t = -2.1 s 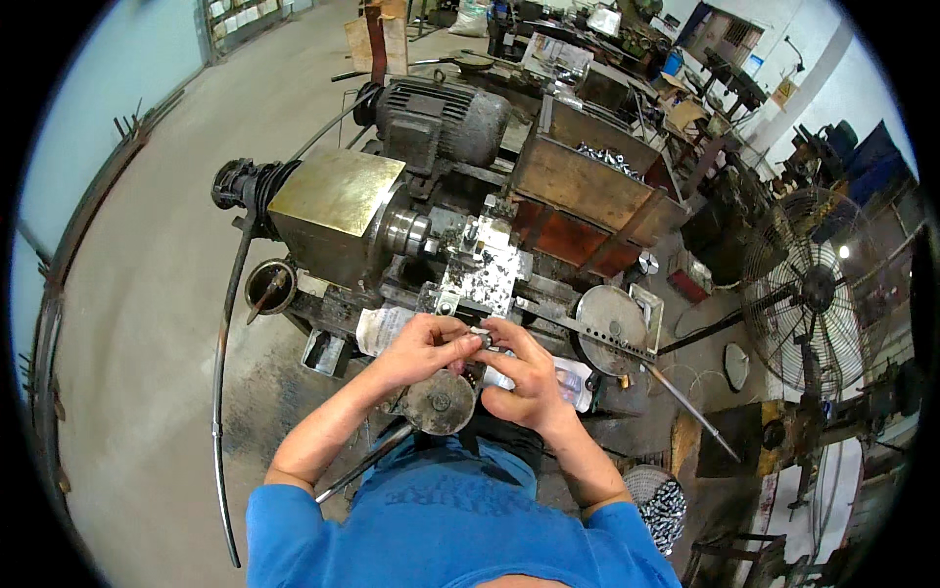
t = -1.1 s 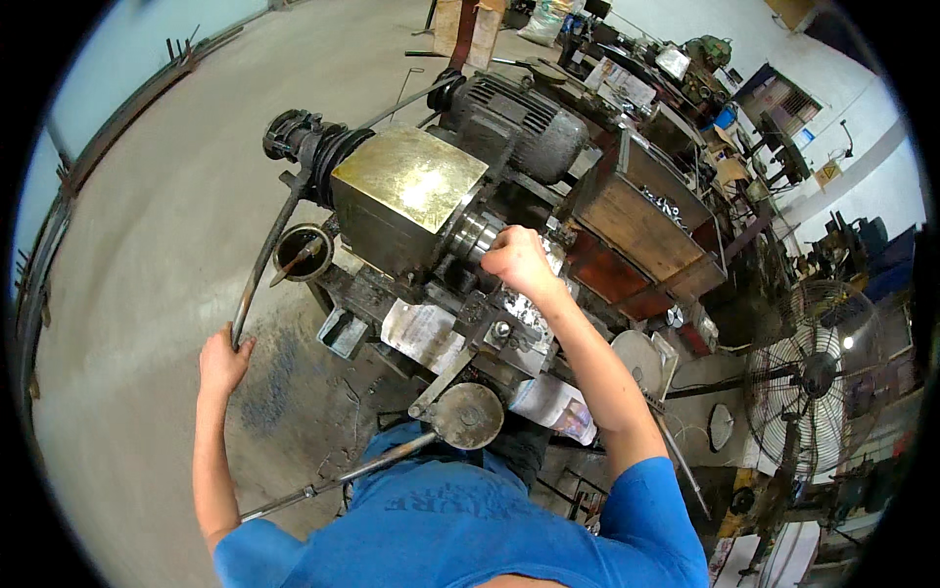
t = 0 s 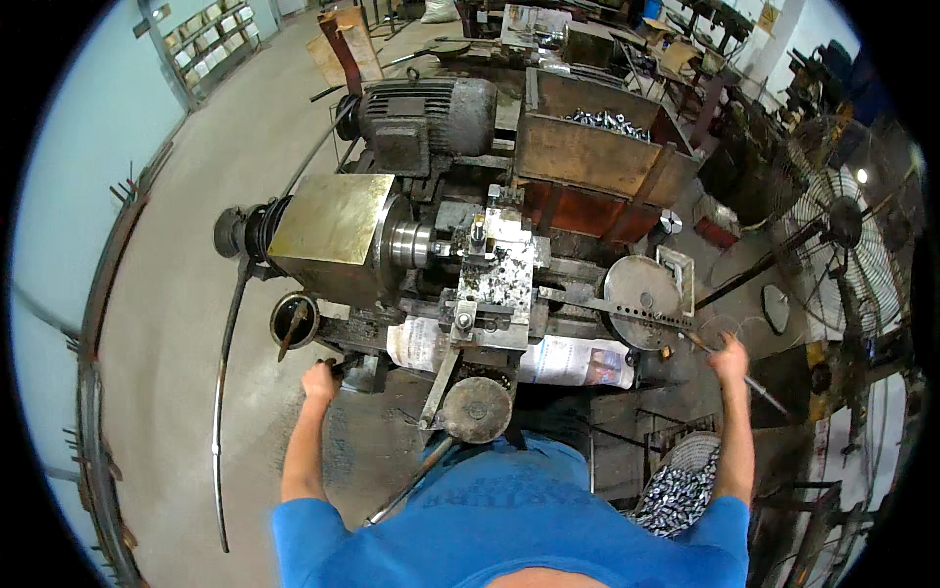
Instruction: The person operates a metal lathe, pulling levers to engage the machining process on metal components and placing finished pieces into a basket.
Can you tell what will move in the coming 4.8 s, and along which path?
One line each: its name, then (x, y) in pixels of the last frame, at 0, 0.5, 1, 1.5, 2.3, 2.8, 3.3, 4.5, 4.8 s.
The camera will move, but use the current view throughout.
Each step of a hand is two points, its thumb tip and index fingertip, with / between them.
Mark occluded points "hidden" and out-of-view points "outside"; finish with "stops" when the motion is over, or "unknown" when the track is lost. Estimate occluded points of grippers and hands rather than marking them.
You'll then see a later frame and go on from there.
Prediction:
long curved metal clamping lever: (220, 390) (220, 390) (220, 390) (220, 390) (233, 390) (255, 375) (233, 352) (256, 419) (256, 419)
straight steel feed lever: (734, 370) (681, 444) (685, 443) (734, 365) (739, 378) stops
small shiny metal component: (444, 248) (444, 248) (444, 248) (444, 248) (430, 248) (543, 155) hidden hidden hidden
small shiny metal component: hidden hidden hidden hidden hidden hidden hidden (645, 375) (514, 331)
left hand: (337, 377)/(332, 368) (332, 417)/(328, 412) (349, 376)/(339, 364) (355, 384)/(344, 378) (247, 382)/(231, 385) (269, 373)/(268, 376) (259, 358)/(259, 363) (323, 331)/(317, 312) (509, 341)/(512, 357)
right hand: (715, 355)/(722, 336) (675, 447)/(686, 443) (680, 440)/(689, 439) (720, 361)/(733, 351) (442, 278)/(440, 266) (539, 202)/(548, 177) (724, 399)/(733, 391) (661, 399)/(655, 383) (526, 379)/(513, 354)

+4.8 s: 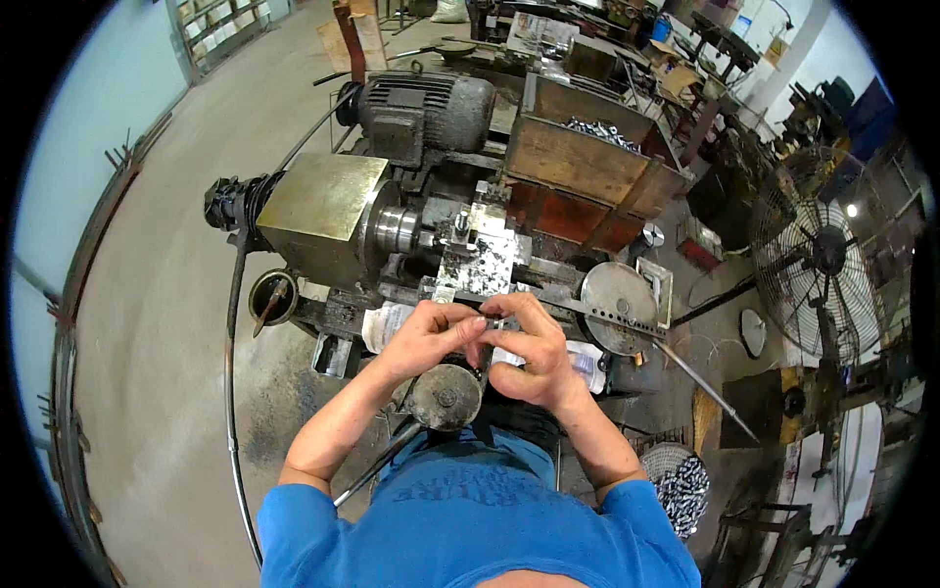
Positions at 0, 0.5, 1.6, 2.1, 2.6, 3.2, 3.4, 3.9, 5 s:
long curved metal clamping lever: (231, 382) (231, 382) (183, 349) (192, 367) (192, 367) (192, 367) (192, 367) (192, 367) (229, 363)
straight steel feed lever: (709, 391) (709, 391) (709, 391) (707, 386) (667, 445) (644, 455) (684, 425) (705, 383) (710, 387)
lathe carriage with tool post: (479, 260) (479, 260) (479, 260) (479, 260) (465, 275) (457, 274) (453, 277) (465, 278) (476, 280)
small shiny metal component: (489, 322) (451, 280) (442, 230) (426, 239) (426, 239) (426, 239) (426, 239) (426, 239) (456, 229)
left hand: (484, 326)/(485, 344) (373, 303)/(373, 297) (191, 352)/(186, 342) (310, 358)/(311, 354) (293, 392)/(283, 380) (317, 363)/(311, 348) (325, 362)/(313, 356) (327, 367)/(315, 358) (244, 353)/(241, 359)
right hand: (499, 364)/(487, 339) (449, 296)/(446, 280) (429, 248)/(433, 239) (665, 337)/(669, 324) (661, 448)/(670, 445) (640, 451)/(653, 450) (680, 423)/(688, 420) (678, 378)/(698, 358) (466, 240)/(475, 227)

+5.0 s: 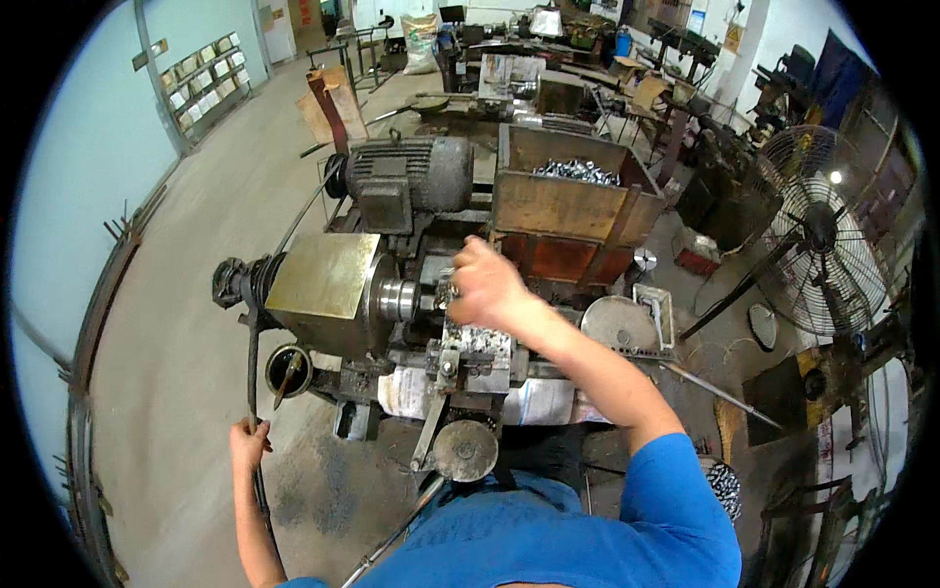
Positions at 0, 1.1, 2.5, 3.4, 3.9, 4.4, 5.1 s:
long curved metal clamping lever: (253, 434) (226, 425) (264, 456) (211, 432) (217, 439) stops
straight steel feed lever: (724, 395) (724, 395) (724, 395) (724, 395) (719, 392) (683, 460) (693, 448)
lathe carriage with tool post: (479, 341) (479, 341) (479, 341) (479, 341) (479, 341) (469, 330) (460, 332)
left hand: (267, 425)/(264, 430) (250, 415)/(246, 420) (275, 458)/(261, 456) (223, 421)/(220, 412) (330, 427)/(329, 418) (325, 459)/(318, 451) (349, 425)/(335, 419)
right hand: (463, 302)/(470, 289) (684, 483)/(689, 485) (444, 326)/(443, 313) (445, 323)/(442, 308) (676, 374)/(680, 352) (673, 463)/(686, 455) (688, 446)/(696, 443)

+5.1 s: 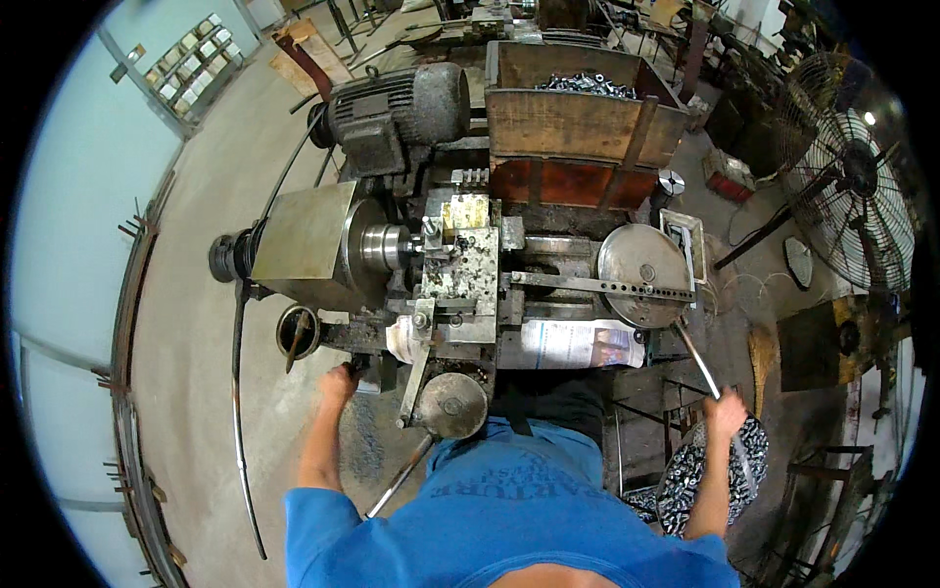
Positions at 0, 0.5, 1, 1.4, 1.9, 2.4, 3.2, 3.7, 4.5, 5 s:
long curved metal clamping lever: (237, 409) (237, 409) (237, 409) (264, 398) (260, 389) (244, 372) (250, 440) (250, 440) (250, 440) (235, 410)
straight steel feed lever: (720, 401) (748, 344) (755, 351) stops
small shiny metal component: hidden hidden hidden hidden hidden hidden (705, 379) (468, 352) (423, 234) (420, 230)
left hand: (362, 375)/(348, 370) (364, 382)/(354, 376) (223, 371)/(219, 371) (278, 399)/(268, 404) (270, 383)/(271, 386) (263, 369)/(263, 375) (310, 384)/(303, 363) (447, 357)/(463, 379) (253, 419)/(242, 410) (239, 418)/(236, 418)
right hand: (714, 399)/(723, 396) (717, 340)/(732, 315) (428, 275)/(420, 251) (422, 268)/(426, 258) (576, 155)/(567, 102) (733, 441)/(739, 445) (691, 393)/(691, 379) (480, 403)/(456, 374) (428, 269)/(428, 253) (410, 257)/(415, 246)

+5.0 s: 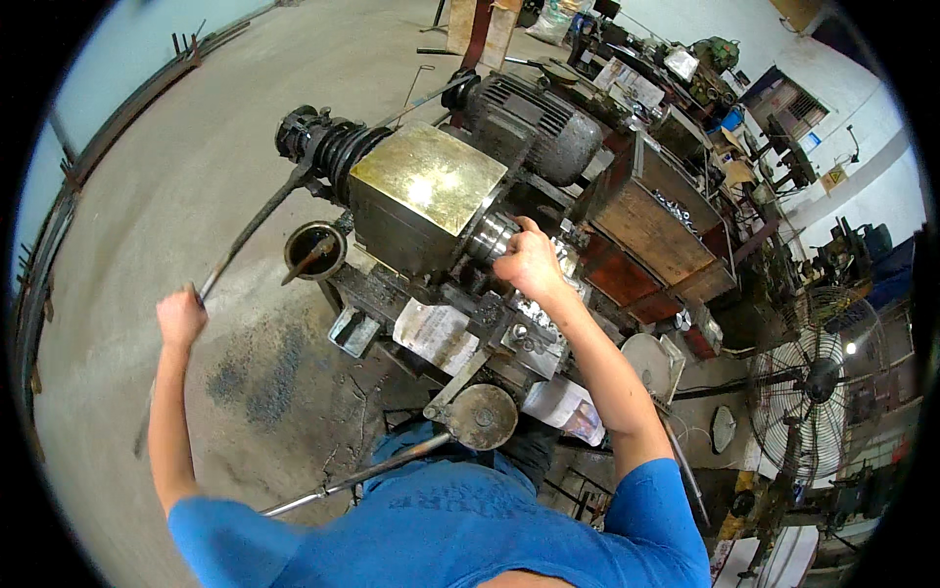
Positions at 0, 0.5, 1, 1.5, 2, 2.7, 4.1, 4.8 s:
long curved metal clamping lever: (203, 291) (193, 288) (193, 288) (193, 288) (193, 288) (193, 288) (235, 289) (229, 291)
straight steel feed lever: (687, 470) (687, 470) (681, 469) (618, 510) (644, 501) (693, 459) (694, 471) (694, 471)
small black switch handle: (346, 327) (346, 327) (328, 317) (333, 319) (335, 318) (333, 325) hidden hidden
lathe carriage with tool post: (540, 320) (540, 320) (540, 320) (544, 305) (534, 300) (546, 311) stops
left hand: (202, 303)/(197, 301) (325, 328)/(316, 311) (316, 328)/(313, 316) (304, 343)/(298, 329) (340, 331)/(326, 321) (329, 338)/(323, 327) (256, 289)/(252, 293) (249, 294)/(236, 288)
right hand: (508, 265)/(511, 258) (593, 341)/(599, 323) (666, 477)/(679, 467) (603, 511)/(615, 511) (636, 497)/(644, 498) (656, 436)/(679, 418) (653, 345)/(672, 314) (604, 532)/(607, 534)

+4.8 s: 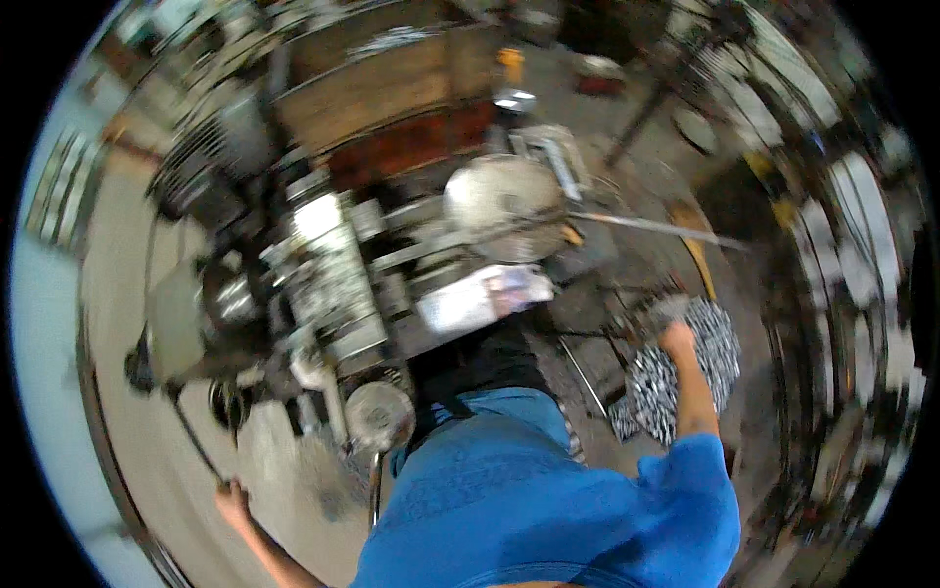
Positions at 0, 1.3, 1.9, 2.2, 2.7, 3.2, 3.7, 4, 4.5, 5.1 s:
long curved metal clamping lever: (225, 488) (230, 529) (248, 501) (210, 508) (220, 504) stops
straight steel feed lever: (661, 228) (661, 228) (661, 228) (661, 228) (661, 228) (672, 265) (638, 345) (646, 325) (668, 221) (660, 253)
small black switch handle: hidden hidden hidden hidden (299, 410) (297, 414) (297, 414) (297, 415) (297, 411) (270, 441)
lathe carriage with tool post: (331, 287) (331, 287) (331, 287) (331, 287) (331, 287) (358, 268) (344, 276) (340, 279) (359, 269) (319, 262)
small shiny metal component: hidden (322, 303) (286, 255) (281, 261) (283, 274) stops
left hand: (233, 476)/(227, 480) (262, 397)/(250, 377) (259, 508)/(249, 511) (213, 514)/(206, 510) (305, 425)/(298, 416) (300, 452)/(294, 449) (291, 435)/(285, 430) (302, 421)/(290, 412) (310, 419)/(300, 421) (188, 471)/(187, 471)
right hand: (664, 337)/(670, 334) (314, 330)/(305, 313) (276, 296)/(279, 279) (272, 299)/(271, 288) (514, 230)/(505, 214) (670, 270)/(674, 259) (632, 355)/(644, 342) (640, 328)/(653, 313) (648, 225)/(661, 204) (299, 302)/(284, 286)

